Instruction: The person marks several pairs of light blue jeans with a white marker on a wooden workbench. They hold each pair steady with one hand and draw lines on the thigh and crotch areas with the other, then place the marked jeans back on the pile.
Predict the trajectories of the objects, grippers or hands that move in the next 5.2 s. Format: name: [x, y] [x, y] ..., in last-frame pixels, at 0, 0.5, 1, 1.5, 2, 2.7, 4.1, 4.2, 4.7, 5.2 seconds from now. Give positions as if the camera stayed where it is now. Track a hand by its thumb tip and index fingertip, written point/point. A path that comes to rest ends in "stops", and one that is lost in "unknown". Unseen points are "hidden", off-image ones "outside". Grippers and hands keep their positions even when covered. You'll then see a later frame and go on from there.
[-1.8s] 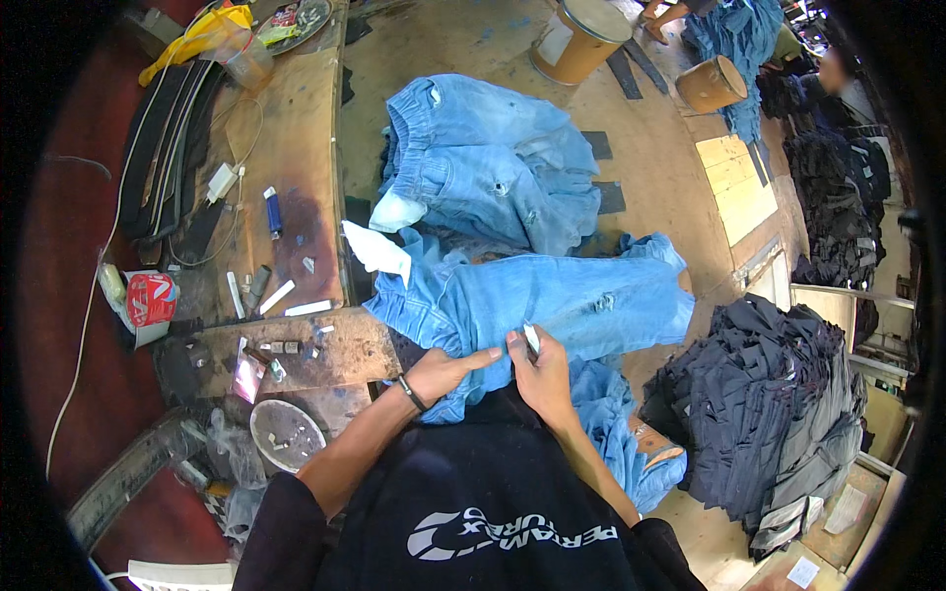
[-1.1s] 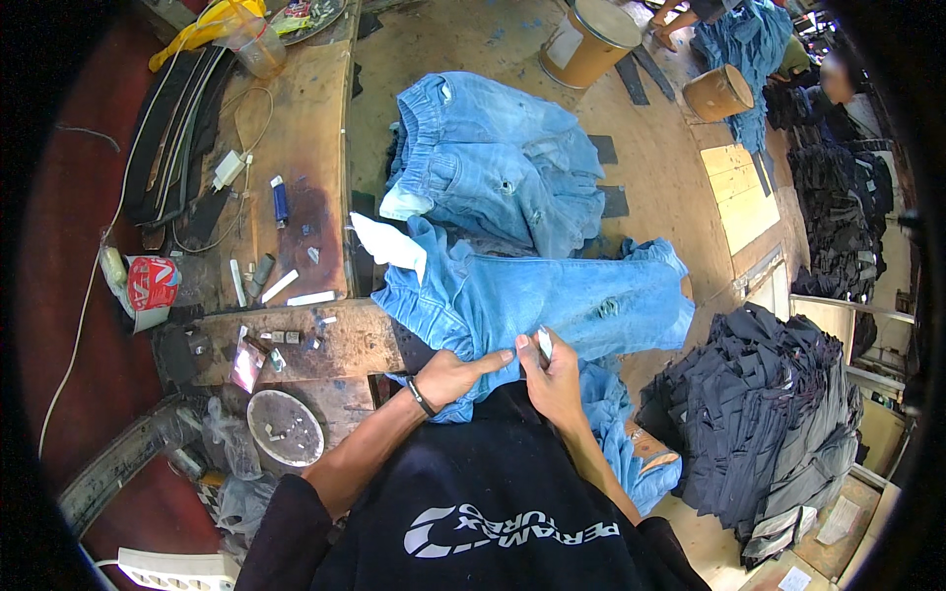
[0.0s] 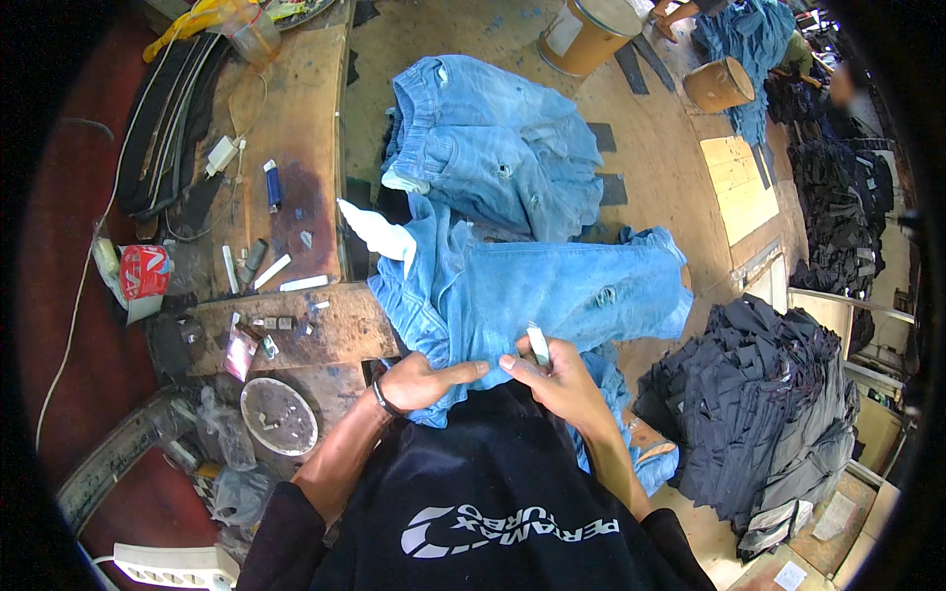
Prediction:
white marker-like hand tool: [538, 346] [544, 339] [541, 357] [538, 361] [547, 355] [543, 365] [545, 347] [542, 345] [537, 347] [537, 367]
left hand: [483, 368]/[487, 353] [476, 373]/[481, 369] [500, 365]/[497, 362] [498, 374]/[499, 356] [494, 375]/[498, 365] [499, 368]/[503, 355] [503, 376]/[494, 359] [505, 378]/[494, 361] [500, 380]/[501, 358] [495, 380]/[494, 368]
right hand: [503, 363]/[516, 370] [512, 356]/[516, 363] [508, 372]/[515, 372] [509, 378]/[515, 383] [519, 368]/[519, 379] [520, 376]/[517, 378] [516, 362]/[516, 369] [512, 362]/[514, 368] [509, 364]/[514, 371] [509, 387]/[514, 385]

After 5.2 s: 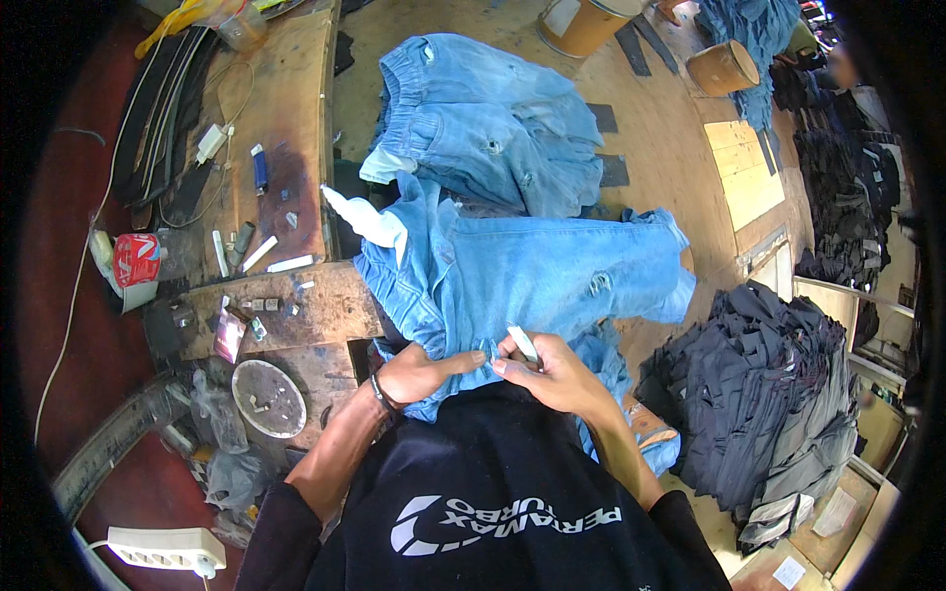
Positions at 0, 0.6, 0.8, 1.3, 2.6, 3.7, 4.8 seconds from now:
white marker-like hand tool: [523, 346] [529, 344] [524, 343] [532, 340] [550, 340] [531, 331] [525, 352]
left hand: [480, 359]/[481, 347] [479, 361]/[481, 332] [480, 357]/[482, 338] [478, 355]/[483, 336] [419, 345]/[437, 332] [411, 346]/[443, 322] [396, 334]/[436, 318]
right hand: [493, 366]/[499, 365] [499, 360]/[502, 361] [493, 365]/[500, 368] [500, 356]/[507, 366] [516, 354]/[532, 351] [514, 334]/[532, 331] [515, 348]/[531, 347]

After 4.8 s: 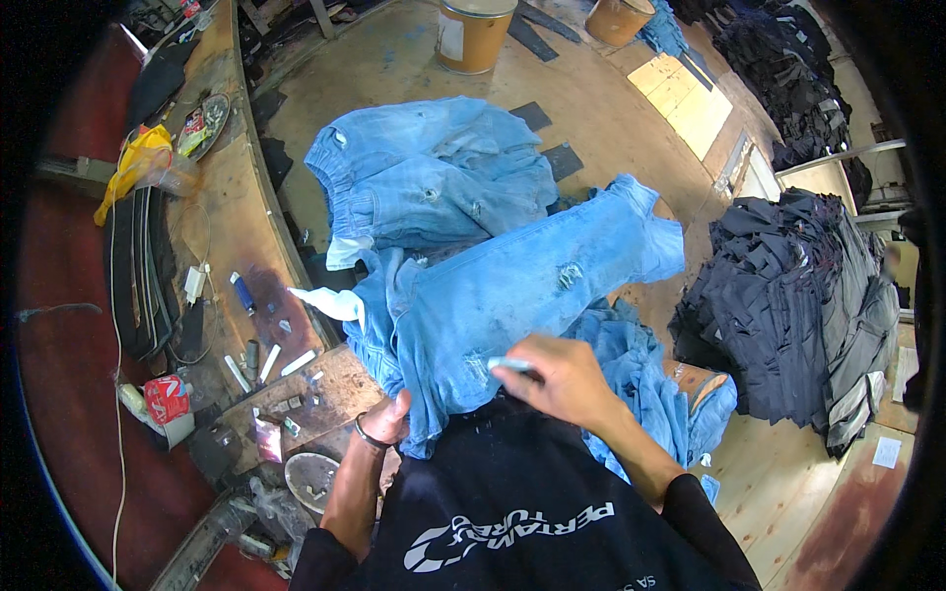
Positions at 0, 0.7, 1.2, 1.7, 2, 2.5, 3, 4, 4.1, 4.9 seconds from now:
white marker-like hand tool: [511, 365] [525, 324] [528, 357] [520, 356] [529, 334] [633, 211] [800, 162] [614, 222] [618, 233] [615, 240]
light blue ripped jeans: [488, 307] [487, 305] [491, 310] [490, 304] [487, 305] [498, 306] [674, 210] [433, 176] stops
light blue jeans: hidden hidden hidden hidden hidden [670, 204] [670, 204] [659, 198] [656, 201] [632, 217]
left hand: [398, 391]/[437, 364] [389, 397]/[428, 364] [395, 393]/[433, 367] [395, 390]/[437, 364] [392, 390]/[435, 365] [323, 328]/[332, 330] [628, 170]/[613, 168] [439, 237]/[399, 227] [457, 246]/[419, 234] [486, 260]/[472, 271]
right hand: [501, 365]/[516, 359] [510, 329]/[526, 323] [520, 369]/[530, 359] [512, 349]/[525, 344] [529, 330]/[541, 322] [616, 215]/[624, 224] [793, 155]/[798, 158] [605, 211]/[608, 216] [610, 225]/[614, 229] [610, 240]/[618, 237]

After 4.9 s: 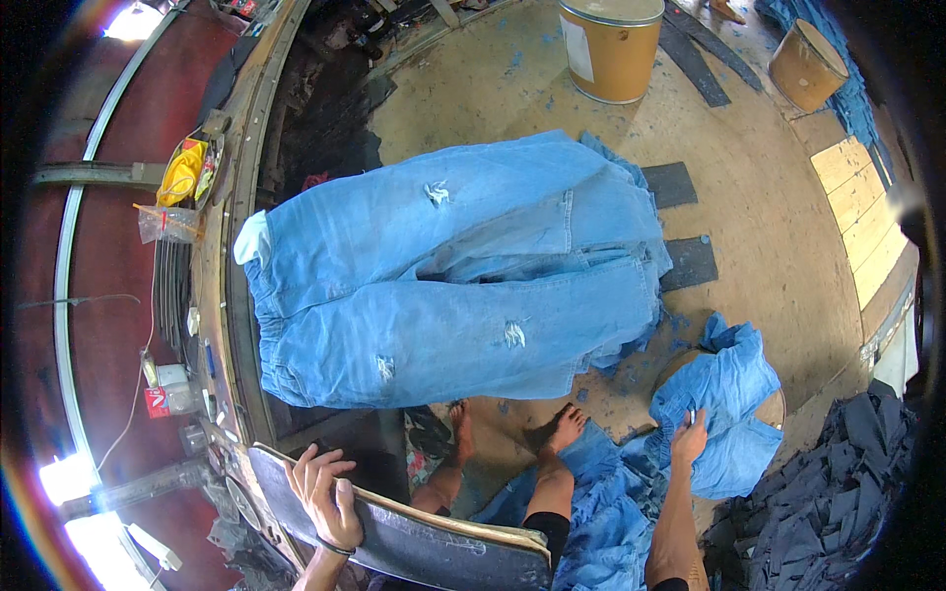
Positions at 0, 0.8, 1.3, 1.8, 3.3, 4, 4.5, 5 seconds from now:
white marker-like hand tool: [690, 418] [732, 443] [737, 582] [559, 529] [489, 527] [431, 578] [356, 545] [351, 535]
light blue jeans: [720, 411] [717, 415] [669, 548] outside [299, 527] [257, 529] [291, 507] [291, 499]
left hand: [345, 480]/[349, 470] [354, 475]/[352, 465] outside [467, 589]/[455, 573] [237, 453]/[234, 444] [360, 501]/[367, 443] [350, 489]/[369, 465] [344, 476]/[342, 459]
right hand: [685, 416]/[697, 415] [724, 435]/[733, 438] [719, 573]/[713, 576] [527, 531]/[558, 515] [467, 511]/[491, 501] [416, 569]/[433, 559] [355, 538]/[356, 527] [353, 525]/[348, 512]

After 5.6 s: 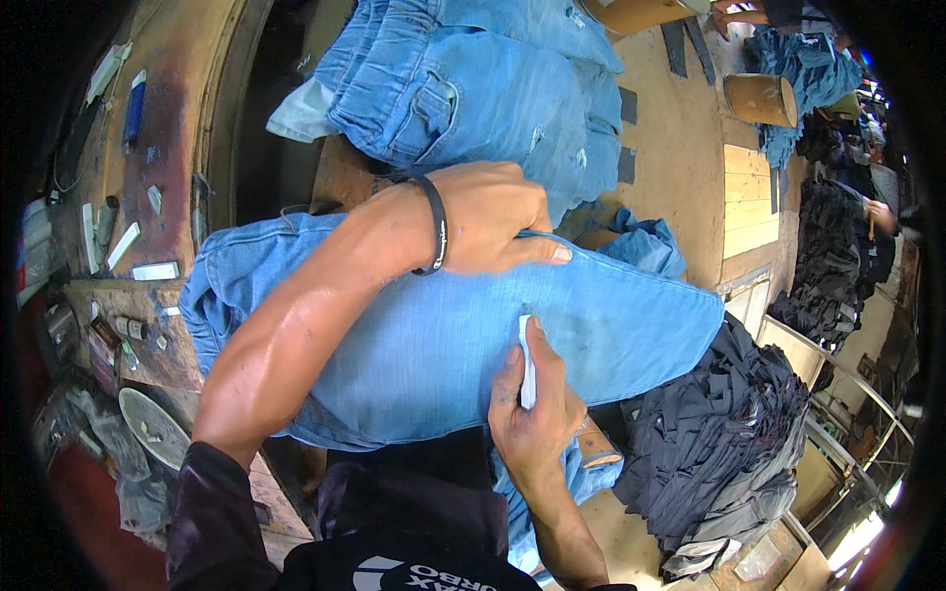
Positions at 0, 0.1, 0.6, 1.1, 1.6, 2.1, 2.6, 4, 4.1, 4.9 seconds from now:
white marker-like hand tool: [526, 359] [526, 365] [530, 409] [530, 356] [522, 377] [533, 358] [535, 376] [524, 411] [537, 390] [530, 405]
right hand: [512, 354]/[534, 321] [509, 363]/[530, 330] [517, 391]/[540, 365] [513, 347]/[535, 319] [511, 373]/[527, 347] [518, 348]/[541, 319] [518, 370]/[538, 346] [510, 395]/[532, 369] [520, 378]/[542, 352] [517, 390]/[535, 363]

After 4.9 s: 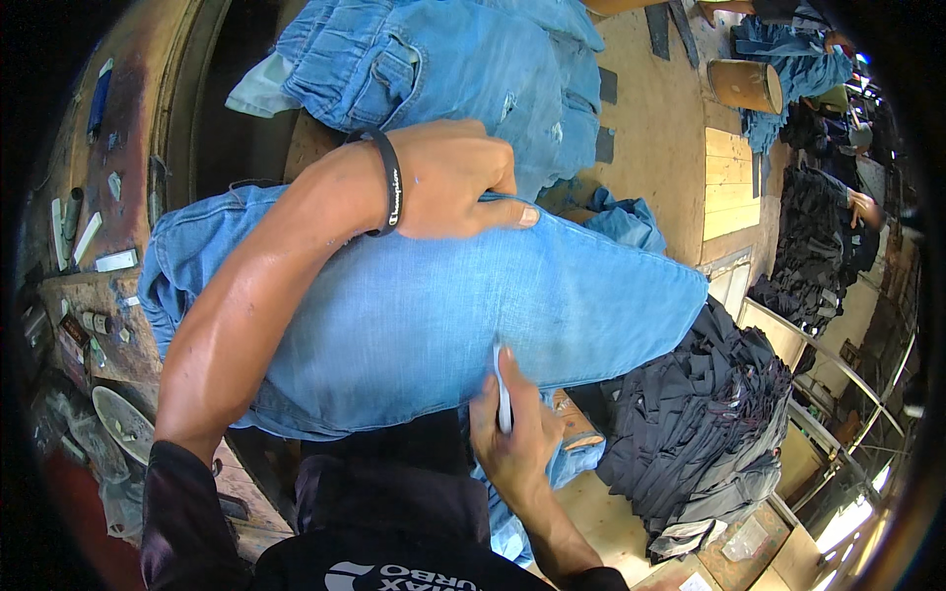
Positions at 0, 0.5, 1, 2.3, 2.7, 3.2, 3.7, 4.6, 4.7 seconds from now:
white marker-like hand tool: [503, 387] [505, 390] [512, 387] [509, 384] [517, 352] [523, 344] [520, 349] [518, 338] [521, 351]
right hand: [489, 371]/[507, 342] [491, 376]/[512, 346] [499, 369]/[524, 338] [496, 371]/[516, 342] [500, 358]/[519, 327] [506, 333]/[532, 300] [504, 344]/[525, 312] [503, 337]/[516, 301] [505, 338]/[519, 301]

